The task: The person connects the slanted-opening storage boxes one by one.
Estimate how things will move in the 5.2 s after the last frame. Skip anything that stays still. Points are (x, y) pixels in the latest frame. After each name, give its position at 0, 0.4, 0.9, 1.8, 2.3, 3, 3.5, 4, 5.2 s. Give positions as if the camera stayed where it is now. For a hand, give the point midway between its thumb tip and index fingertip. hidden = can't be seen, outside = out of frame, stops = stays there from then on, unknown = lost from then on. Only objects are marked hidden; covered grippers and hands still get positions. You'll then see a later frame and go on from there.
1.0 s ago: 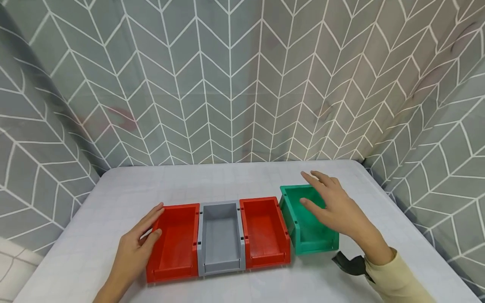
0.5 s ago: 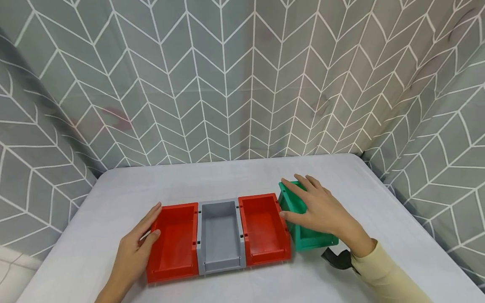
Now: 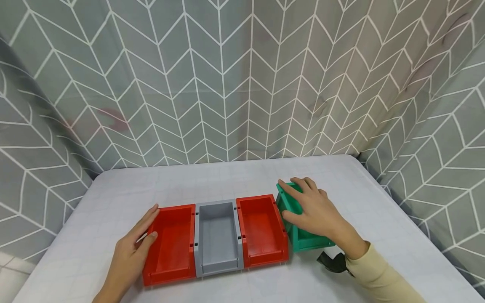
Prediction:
green storage box: (305, 216) (304, 217) (304, 219) (304, 219) (304, 220) (304, 220) (303, 220) (303, 220) (301, 225)
right hand: (282, 197) (280, 198) (278, 198) (278, 198) (278, 197) (278, 198) (277, 197) (277, 198) (275, 203)

